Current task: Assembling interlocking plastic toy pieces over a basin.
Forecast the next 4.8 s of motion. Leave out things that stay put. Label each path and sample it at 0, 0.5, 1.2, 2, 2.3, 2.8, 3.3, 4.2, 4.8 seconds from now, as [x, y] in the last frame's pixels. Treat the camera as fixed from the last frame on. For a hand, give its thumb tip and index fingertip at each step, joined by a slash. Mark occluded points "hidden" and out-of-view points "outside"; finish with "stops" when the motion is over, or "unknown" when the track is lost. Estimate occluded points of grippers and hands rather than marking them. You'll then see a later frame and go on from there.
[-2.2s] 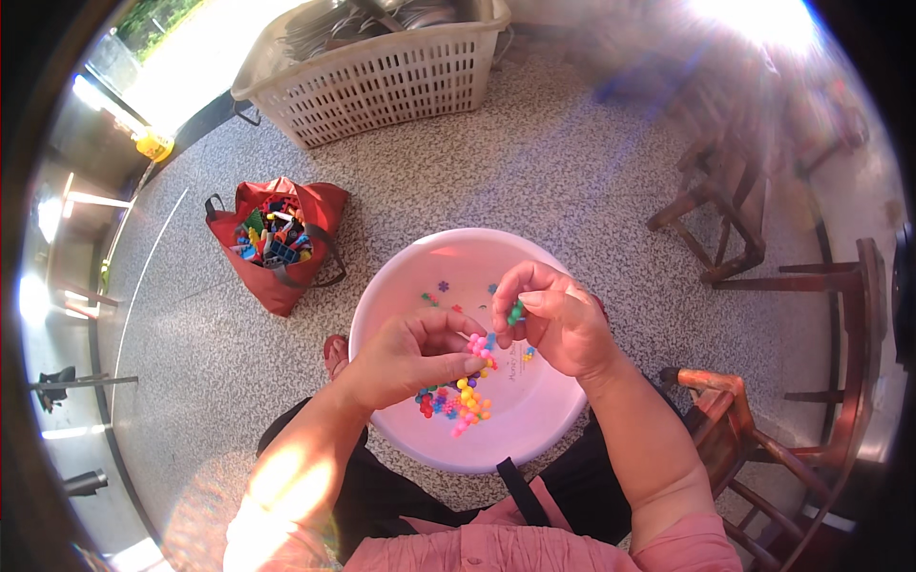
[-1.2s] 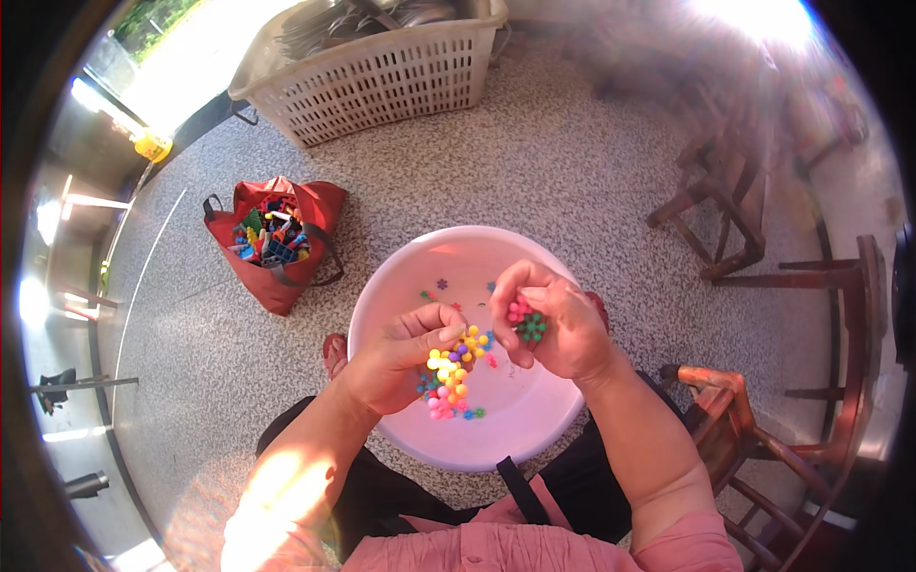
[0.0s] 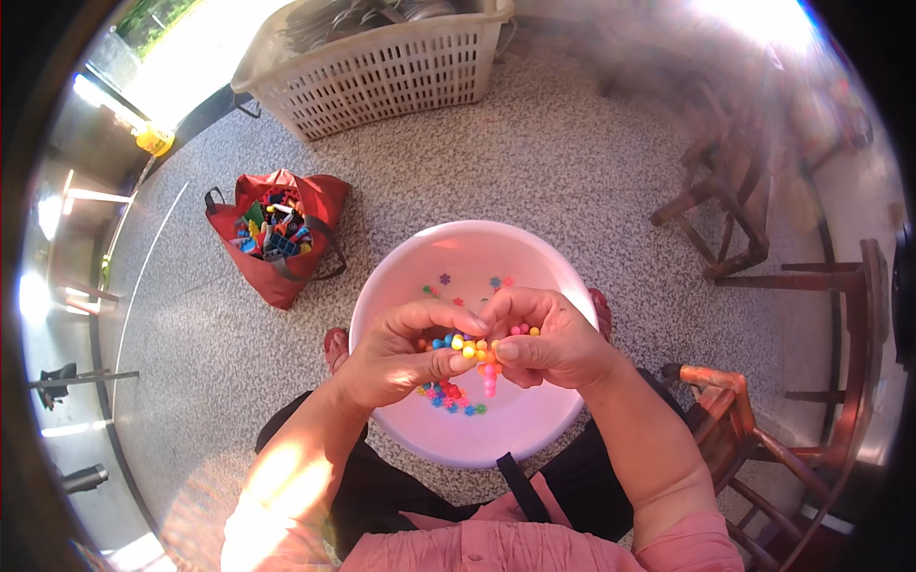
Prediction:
yellow, pink and blue toy piece cluster: [472, 350] [470, 337] [463, 307] [442, 329] [451, 339] [464, 348] [450, 333] [452, 347] [444, 346]
left hand: [468, 365]/[480, 329] [468, 347]/[475, 328] [452, 316]/[453, 292] [458, 347]/[447, 308] [460, 356]/[456, 314] [465, 364]/[471, 323] [457, 345]/[463, 319] [464, 368]/[453, 340] [440, 369]/[442, 345]
right hand: [505, 340]/[489, 332] [503, 327]/[491, 332] [477, 332]/[479, 315] [475, 360]/[480, 339] [482, 366]/[489, 349] [499, 297]/[465, 327] [470, 335]/[465, 319] [482, 337]/[479, 331] [504, 324]/[489, 324]

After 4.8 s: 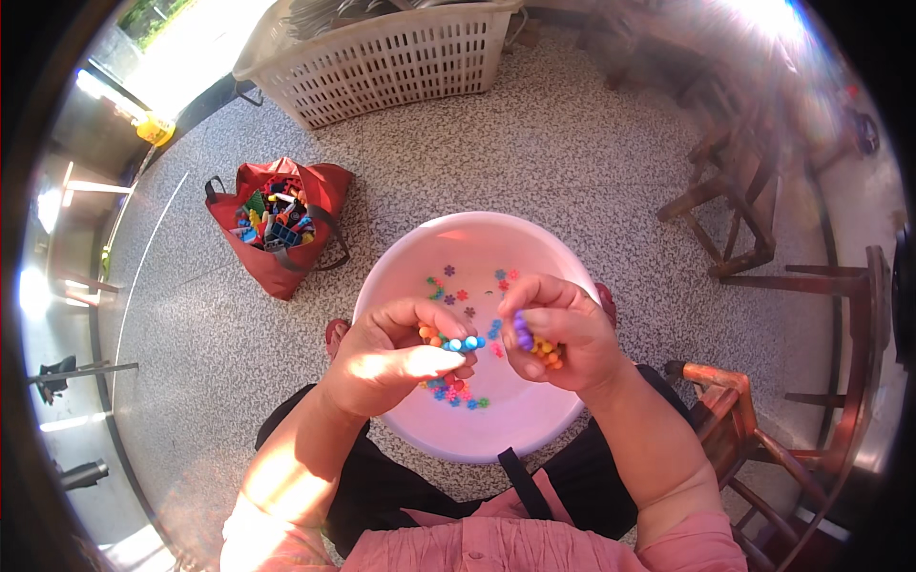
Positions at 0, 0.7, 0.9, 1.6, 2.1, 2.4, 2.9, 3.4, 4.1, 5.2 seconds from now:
yellow, pink and blue toy piece cluster: [455, 343] [467, 360] [463, 366] [468, 337] [494, 345] [475, 343] [522, 328] [483, 342] [488, 349] [528, 322]
left hand: [451, 368]/[454, 342] [455, 335]/[476, 333] [450, 345]/[481, 335] [460, 342]/[461, 310] [436, 319]/[448, 304] [466, 353]/[460, 331] [464, 356]/[457, 338] [457, 356]/[464, 330] [474, 380]/[483, 323] [457, 337]/[454, 313]
right hand: [519, 322]/[503, 321] [494, 335]/[489, 327] [513, 330]/[494, 335] [477, 352]/[480, 350] [504, 331]/[496, 339] [487, 352]/[485, 341] [523, 321]/[512, 324] [497, 287]/[449, 317] [510, 284]/[473, 302] [521, 286]/[518, 299]

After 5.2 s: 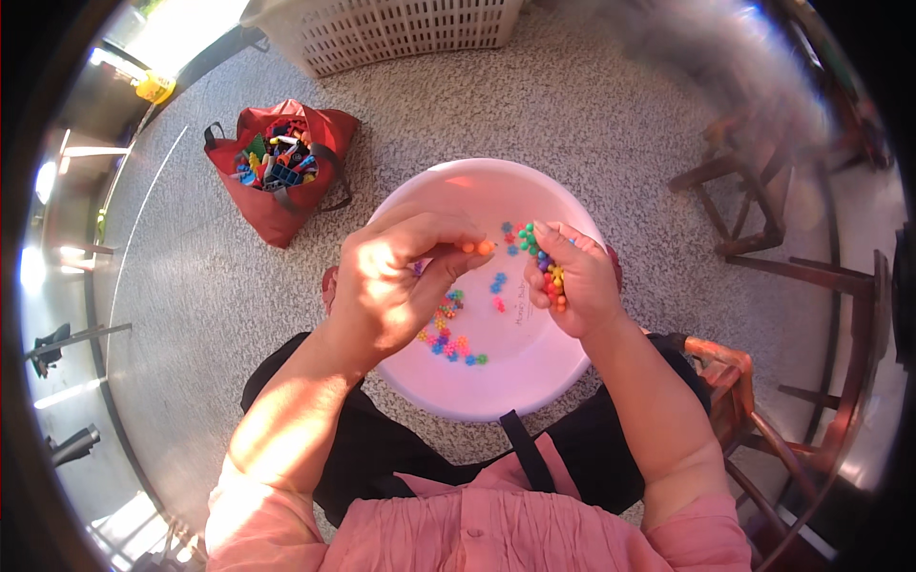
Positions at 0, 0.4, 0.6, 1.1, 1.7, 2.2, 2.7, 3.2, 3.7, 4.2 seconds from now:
yellow, pink and blue toy piece cluster: [545, 265] [543, 286] hidden hidden hidden hidden hidden hidden hidden hidden
blue, pink and green toy piece cluster: hidden [433, 301] [433, 301] [438, 288] [331, 292] [413, 217] [553, 241] [541, 214] [548, 207] [524, 205]
left hand: [475, 267]/[475, 239] [374, 205]/[376, 192] [335, 204]/[338, 199] [318, 239]/[320, 223] [441, 263]/[460, 237] [458, 237]/[465, 211] [528, 274]/[529, 264] [521, 256]/[528, 243] [522, 262]/[520, 240] [506, 269]/[505, 252]
right hand: [540, 226]/[536, 240] [553, 268]/[550, 269] [495, 298]/[494, 281] [469, 309]/[461, 301] [488, 316]/[449, 290] [542, 233]/[510, 207] [551, 275]/[537, 252] [546, 251]/[533, 243] [557, 237]/[545, 241] [531, 255]/[532, 261]

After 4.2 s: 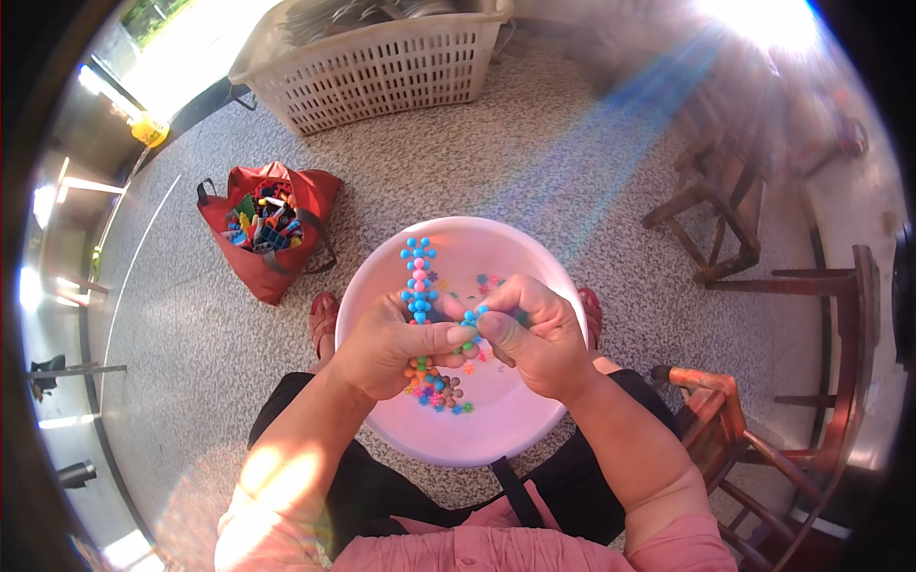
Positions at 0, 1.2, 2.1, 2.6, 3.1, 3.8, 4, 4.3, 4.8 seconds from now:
blue, pink and green toy piece cluster: [425, 315] [405, 361] [443, 335] [441, 347] [440, 326] [454, 318] [469, 320] [479, 309] [459, 310]
left hand: [464, 332]/[465, 316] [456, 330]/[476, 366] [478, 361]/[478, 333] [460, 345]/[476, 328] [456, 343]/[466, 318] [471, 370]/[474, 278] [470, 350]/[477, 330] [471, 330]/[479, 314] [452, 322]/[468, 312]
right hand: [485, 319]/[488, 323] [491, 309]/[466, 310] [471, 323]/[469, 327] [497, 309]/[482, 313] [511, 289]/[496, 303] [472, 331]/[470, 323] [480, 327]/[478, 321] [504, 287]/[488, 293] [487, 307]/[484, 305]

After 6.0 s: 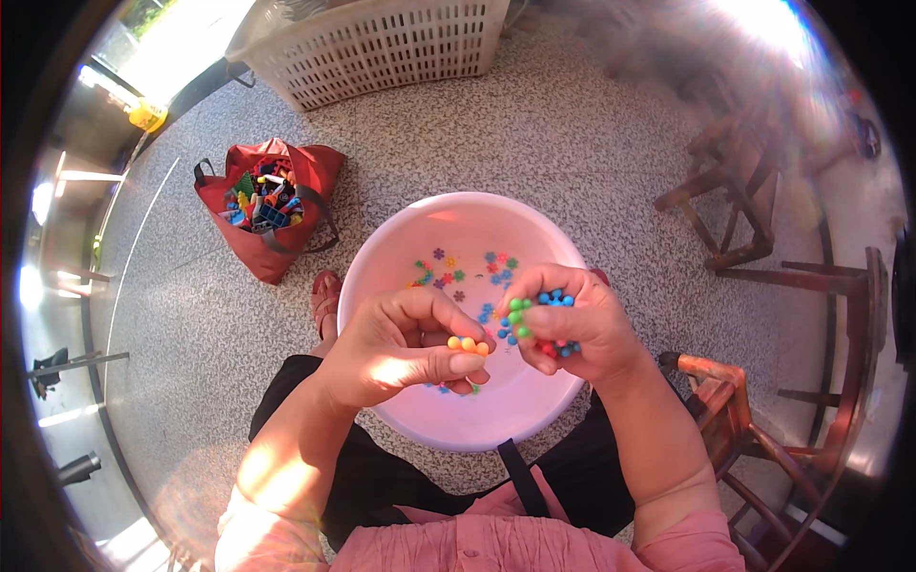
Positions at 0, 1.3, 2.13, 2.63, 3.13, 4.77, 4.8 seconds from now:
blue, pink and green toy piece cluster: [535, 320] [498, 321] [540, 310] hidden hidden hidden hidden
yellow, purple and pink toy piece cluster: [444, 383] [444, 383] [444, 383] [389, 362] hidden [584, 311] [588, 312]
left hand: [469, 369]/[479, 337] [452, 325]/[460, 303] [365, 457]/[421, 461] [315, 320]/[318, 324] [333, 267]/[331, 277] [443, 218]/[465, 222] [449, 224]/[470, 230]
right hand: [527, 318]/[517, 310] [483, 349]/[483, 327] [526, 314]/[526, 298] [432, 379]/[417, 362] [459, 404]/[462, 394] [566, 309]/[516, 280] [568, 310]/[521, 280]

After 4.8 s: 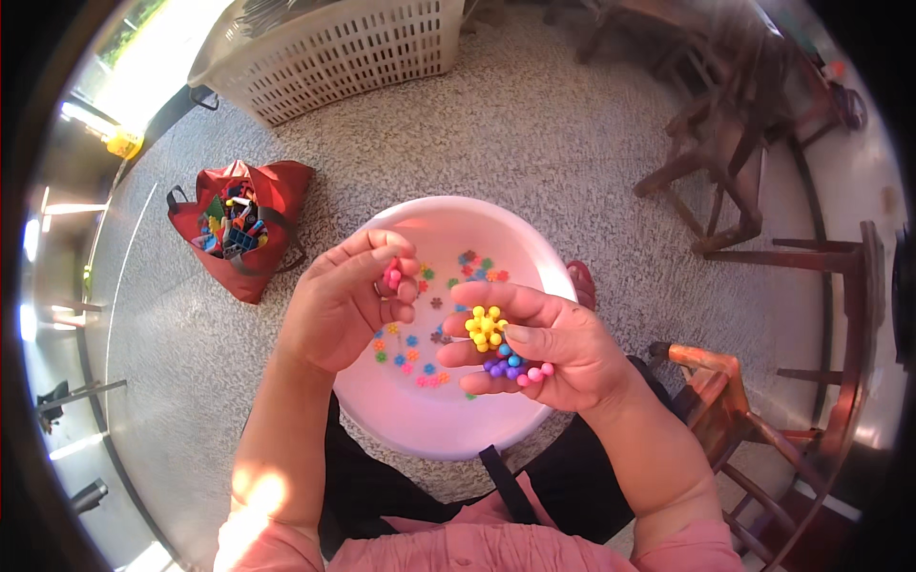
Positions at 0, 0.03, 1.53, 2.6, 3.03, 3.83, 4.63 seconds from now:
yellow, purple and pink toy piece cluster: [497, 347] [501, 348] [401, 357] [469, 292] hidden hidden hidden
green and multicolored toy piece cluster: [396, 286] [396, 286] [396, 286] [396, 286] [395, 283] [406, 337] [400, 344]
left hand: [376, 237]/[402, 237] [383, 243]/[409, 246] [389, 315]/[395, 320] [254, 277]/[262, 249] [203, 327]/[203, 323] [251, 316]/[263, 307] [387, 348]/[419, 325]
right hand: [512, 326]/[459, 295] [514, 327]/[464, 295] [453, 345]/[436, 319] [491, 303]/[489, 290] [400, 280]/[406, 259] [404, 341]/[407, 338] [415, 369]/[408, 325]

